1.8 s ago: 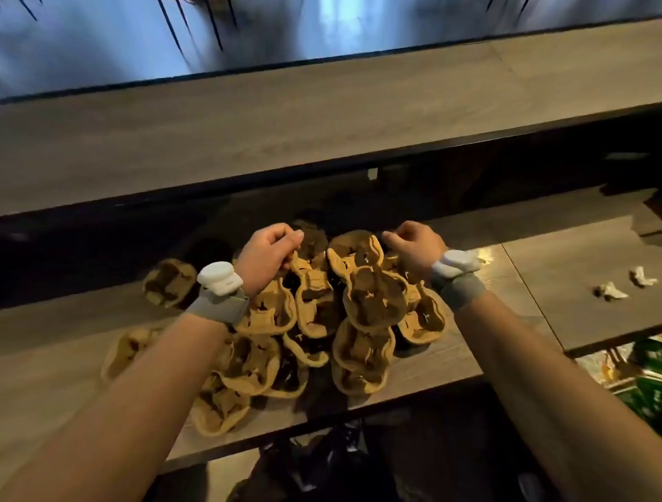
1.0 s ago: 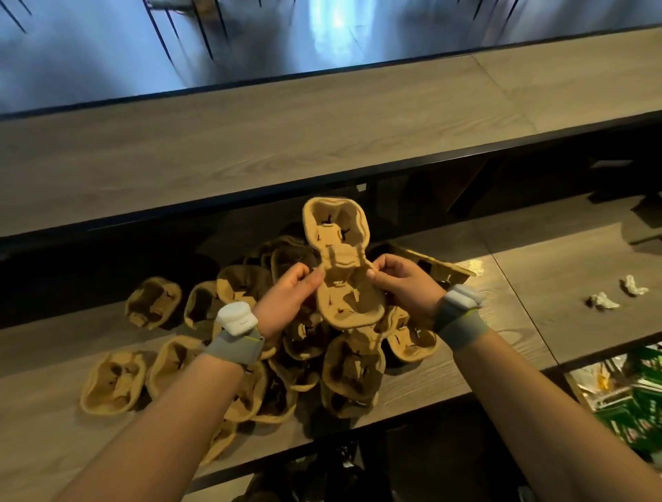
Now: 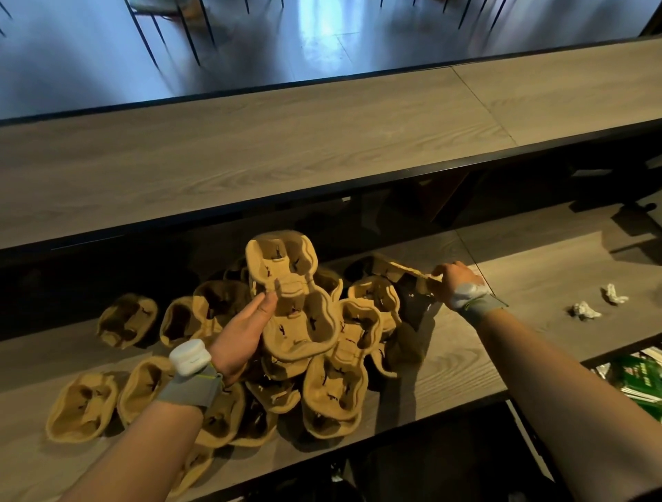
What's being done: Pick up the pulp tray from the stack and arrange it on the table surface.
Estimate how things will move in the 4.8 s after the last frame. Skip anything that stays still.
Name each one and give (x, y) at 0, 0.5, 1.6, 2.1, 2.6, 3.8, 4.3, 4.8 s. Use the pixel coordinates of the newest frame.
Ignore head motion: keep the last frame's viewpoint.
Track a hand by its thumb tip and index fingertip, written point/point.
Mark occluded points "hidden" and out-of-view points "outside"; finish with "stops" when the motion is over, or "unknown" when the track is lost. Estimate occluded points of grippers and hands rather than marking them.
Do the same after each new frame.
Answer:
two-cup pulp tray: (291, 291) (308, 293) hidden hidden hidden hidden hidden hidden
two-cup pulp tray: (403, 279) (413, 241) (349, 282) (347, 285) (386, 272) (404, 319) (403, 316) (390, 318)
two-cup pulp tray: (344, 357) (344, 357) (344, 357) (344, 357) (344, 357) (344, 357) (347, 336) (326, 341)
left hand: (269, 288)/(272, 281) (287, 289)/(285, 282) (328, 278)/(343, 280) (345, 317)/(342, 292) (313, 279)/(333, 276) (381, 320)/(378, 319) (376, 348)/(367, 328) (348, 367)/(335, 337)
right hand: (432, 289)/(434, 275) (421, 262)/(425, 261) (385, 267)/(368, 273) (371, 278)/(353, 287) (410, 272)/(397, 279) (418, 319)/(411, 320) (417, 313)/(410, 316) (406, 316)/(402, 320)

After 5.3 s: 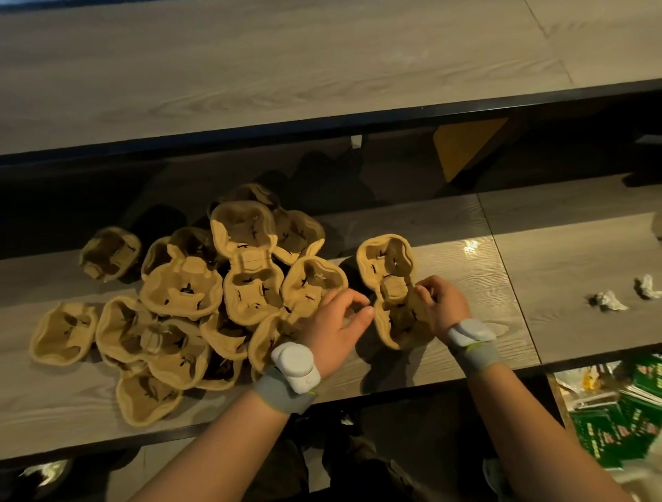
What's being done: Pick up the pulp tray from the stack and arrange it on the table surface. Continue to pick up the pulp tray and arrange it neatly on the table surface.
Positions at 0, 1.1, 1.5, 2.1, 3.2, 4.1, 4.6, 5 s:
two-cup pulp tray: (393, 290) (373, 292) (373, 292) hidden hidden hidden hidden hidden
two-cup pulp tray: (300, 308) (295, 319) (307, 323) (376, 298) (372, 291) (300, 305) stops
two-cup pulp tray: (248, 261) (248, 261) (248, 261) (248, 261) (248, 261) (248, 262) (241, 258) (300, 232)
left hand: (370, 306)/(369, 301) (273, 279)/(274, 270) (275, 268)/(280, 261) (345, 260)/(339, 252) (313, 250)/(322, 246) (197, 254)/(221, 248) (199, 252)/(232, 251) (270, 257)/(281, 233)
right hand: (417, 289)/(416, 292) (345, 281)/(342, 296) (352, 270)/(342, 283) (411, 245)/(402, 260) (388, 238)/(399, 237) (287, 272)/(285, 266) (284, 265)/(281, 265) (339, 241)/(329, 239)

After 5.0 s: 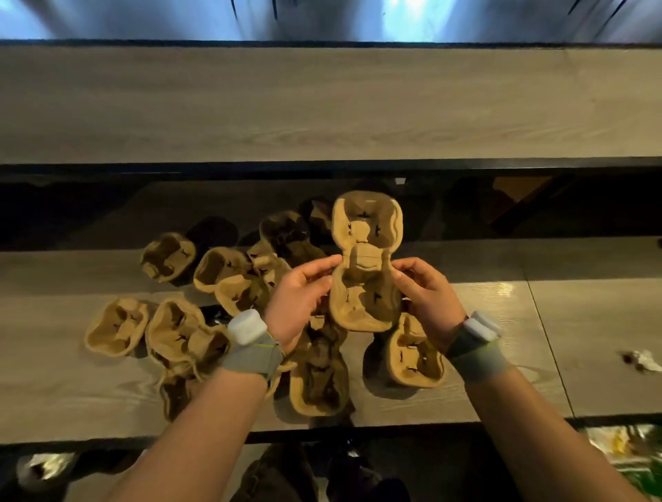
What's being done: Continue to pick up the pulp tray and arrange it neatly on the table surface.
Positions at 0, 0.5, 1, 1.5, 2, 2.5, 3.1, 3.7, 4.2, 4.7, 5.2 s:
two-cup pulp tray: (366, 259) (423, 310) (414, 326) (412, 336) (412, 336) (412, 336) (412, 336) hidden hidden hidden hidden
two-cup pulp tray: (319, 215) (319, 215) (319, 215) (319, 215) (340, 231) (359, 234) (424, 262) (433, 327) (425, 330) (397, 329) (397, 329)
left hand: (330, 278)/(343, 257) (391, 323)/(403, 306) (388, 338)/(390, 328) (361, 295)/(363, 296) (310, 284)/(317, 289) (334, 270)/(342, 275) (392, 277)/(401, 263) (391, 333)/(395, 328) (385, 338)/(380, 342) (366, 324)/(360, 328) (293, 293)/(297, 297)
right hand: (394, 270)/(385, 267) (449, 319)/(440, 317) (433, 335)/(434, 328) (415, 296)/(420, 293) (364, 271)/(368, 264) (376, 278)/(381, 273) (454, 272)/(450, 263) (446, 335)/(441, 342) (434, 337)/(437, 337) (425, 315)/(424, 312) (350, 262)/(344, 272)

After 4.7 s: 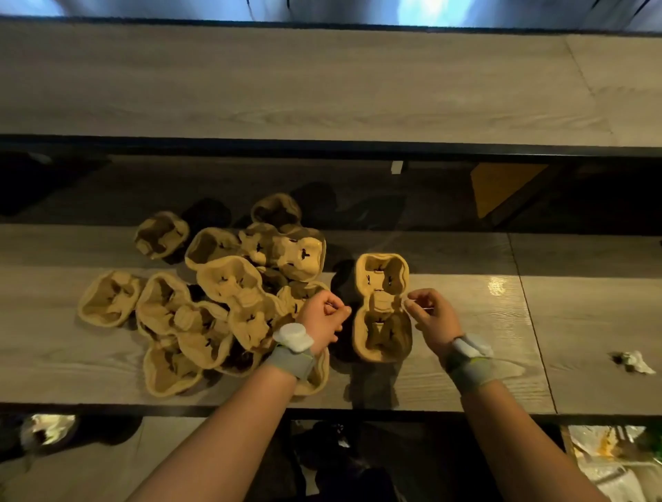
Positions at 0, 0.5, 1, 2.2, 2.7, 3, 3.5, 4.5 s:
two-cup pulp tray: (282, 248) (282, 248) (277, 245) (319, 246) (376, 277) (378, 299) (383, 301) (366, 303)
two-cup pulp tray: (276, 212) (276, 212) (276, 212) (276, 212) (276, 212) (276, 212) (276, 212) (284, 233)
left hand: (347, 306)/(341, 310) (273, 270)/(278, 275) (247, 271)/(258, 280) (295, 264)/(313, 255) (351, 293)/(357, 284) (356, 315)/(361, 309) (359, 317)/(350, 312) (231, 255)/(236, 261)
right hand: (406, 300)/(406, 297) (333, 244)/(329, 255) (306, 261)/(304, 267) (349, 259)/(339, 262) (409, 289)/(395, 286) (405, 308)/(400, 310) (403, 313)/(407, 318) (303, 245)/(320, 237)

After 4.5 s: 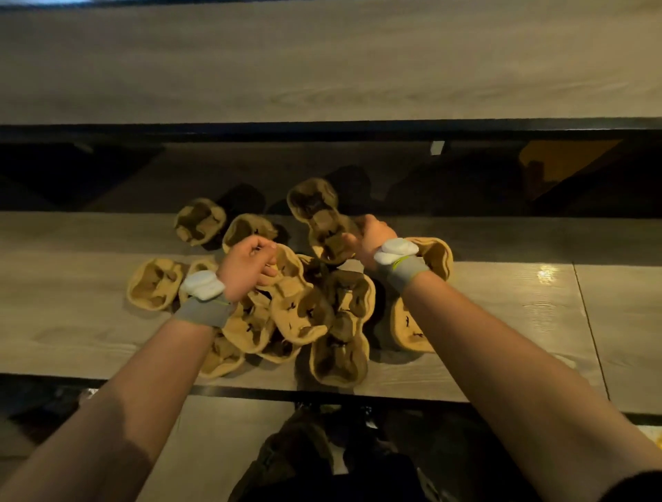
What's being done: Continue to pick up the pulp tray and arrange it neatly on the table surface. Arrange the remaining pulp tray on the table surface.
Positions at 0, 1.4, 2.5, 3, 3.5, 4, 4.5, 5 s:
two-cup pulp tray: (324, 220) (399, 213) (422, 291) (407, 268) (402, 259) stops
two-cup pulp tray: (290, 295) (290, 295) (290, 295) (290, 295) (290, 295) (275, 290) (269, 297) (339, 235)
left hand: (273, 244)/(277, 249) (376, 247)/(378, 246) (395, 318)/(383, 317) (378, 290)/(374, 287) (298, 241)/(302, 244) (231, 288)/(237, 288) (228, 290)/(235, 290) (310, 266)/(314, 260)
right hand: (343, 233)/(359, 225) (435, 251)/(430, 259) (450, 319)/(459, 337) (430, 292)/(433, 307) (399, 252)/(403, 262) (306, 297)/(315, 293) (310, 291)/(310, 296) (380, 252)/(375, 255)

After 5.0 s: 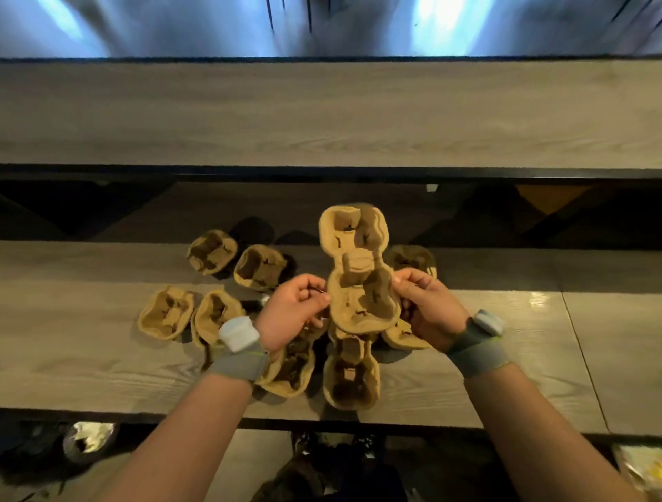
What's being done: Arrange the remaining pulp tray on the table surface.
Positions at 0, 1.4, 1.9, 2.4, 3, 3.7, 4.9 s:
two-cup pulp tray: (359, 267) (414, 295) (414, 295) (414, 295) hidden hidden hidden
two-cup pulp tray: (352, 357) (352, 357) (354, 351) (359, 295) (413, 279) (408, 291) (360, 279)
left hand: (327, 294)/(330, 289) (324, 319)/(334, 331) (332, 349)/(336, 355) (307, 297)/(334, 308) (373, 260)/(393, 276) (392, 298)/(387, 289) (178, 300)/(191, 303)
right hand: (391, 281)/(388, 285) (410, 350)/(407, 363) (378, 378)/(377, 370) (392, 331)/(387, 318) (439, 300)/(434, 293) (432, 312)/(433, 307) (267, 309)/(276, 304)

